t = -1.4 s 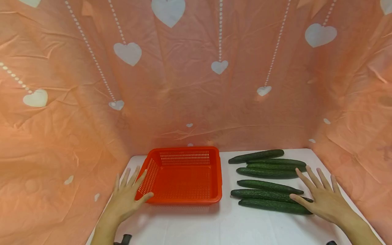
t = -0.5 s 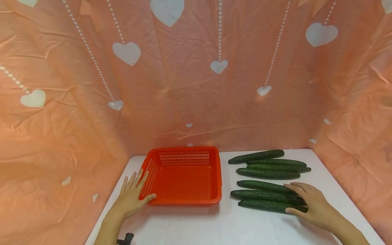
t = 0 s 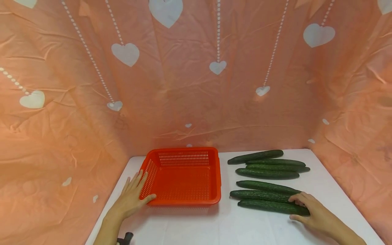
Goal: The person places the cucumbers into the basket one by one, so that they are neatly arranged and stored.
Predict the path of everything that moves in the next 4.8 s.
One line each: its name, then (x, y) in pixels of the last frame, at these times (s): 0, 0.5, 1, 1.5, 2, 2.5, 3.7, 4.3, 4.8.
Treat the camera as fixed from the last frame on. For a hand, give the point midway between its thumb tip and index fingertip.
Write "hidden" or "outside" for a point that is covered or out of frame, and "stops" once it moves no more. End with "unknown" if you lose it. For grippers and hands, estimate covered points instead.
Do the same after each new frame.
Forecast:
green cucumber: (274, 206) (274, 206) (274, 207) (274, 206) (275, 206) (271, 188) (199, 176) (184, 182) (178, 189)
right hand: (286, 210) (289, 213) (290, 212) (289, 208) (287, 208) (283, 193) (210, 177) (193, 181) (186, 187)

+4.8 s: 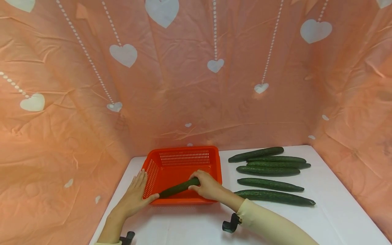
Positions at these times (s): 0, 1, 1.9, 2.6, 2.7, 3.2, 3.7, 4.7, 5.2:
green cucumber: (179, 188) (186, 195) stops
long green cucumber: (274, 197) (274, 197) (274, 197) (274, 197) (272, 197) (272, 198) (272, 195) (270, 176) (251, 167)
right hand: (187, 186) (220, 176) (267, 188) (286, 200) (287, 201) (287, 202) (287, 199) (287, 179) (267, 170)

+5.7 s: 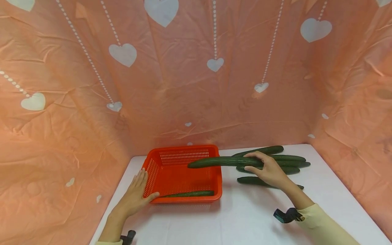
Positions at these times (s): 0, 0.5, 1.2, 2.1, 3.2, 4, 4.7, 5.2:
long green cucumber: (227, 161) (206, 164) (184, 174) (178, 182) (183, 186) stops
right hand: (242, 163) (221, 165) (198, 174) (189, 179) (215, 171) (254, 175) (277, 181) (279, 186)

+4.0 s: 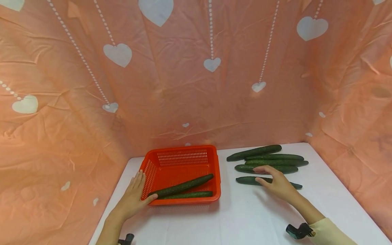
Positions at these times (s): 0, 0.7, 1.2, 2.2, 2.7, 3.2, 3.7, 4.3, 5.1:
slender green cucumber: (267, 180) (267, 180) (268, 182) (268, 182) (262, 174) (246, 164) (221, 162) (195, 167) (181, 175)
right hand: (253, 175) (276, 180) (278, 185) (278, 183) (274, 175) (259, 165) (232, 162) (207, 165) (191, 169)

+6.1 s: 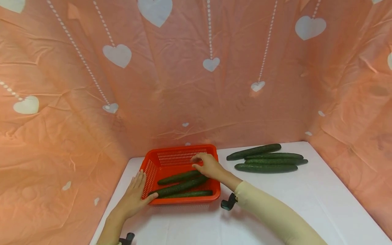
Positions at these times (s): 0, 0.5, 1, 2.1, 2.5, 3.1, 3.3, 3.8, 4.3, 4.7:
thick green cucumber: (266, 168) (266, 168) (266, 168) (266, 168) (266, 170) (265, 170) (265, 171) (265, 169) (261, 163) (247, 159)
right hand: (189, 164) (211, 158) (233, 158) (273, 168) (277, 170) (279, 172) (279, 173) (278, 171) (273, 164) (260, 159)

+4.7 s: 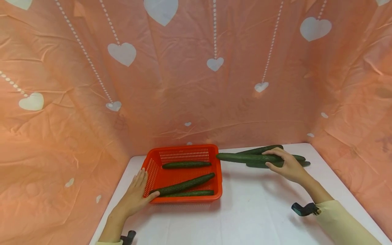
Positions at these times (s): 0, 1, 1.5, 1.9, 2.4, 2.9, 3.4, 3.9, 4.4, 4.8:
thick green cucumber: (250, 159) (209, 161) (192, 169) (186, 175) (181, 178) (182, 171) stops
right hand: (262, 160) (220, 159) (202, 166) (195, 171) (189, 174) (194, 166) (214, 162) (238, 162) (262, 162) (278, 162)

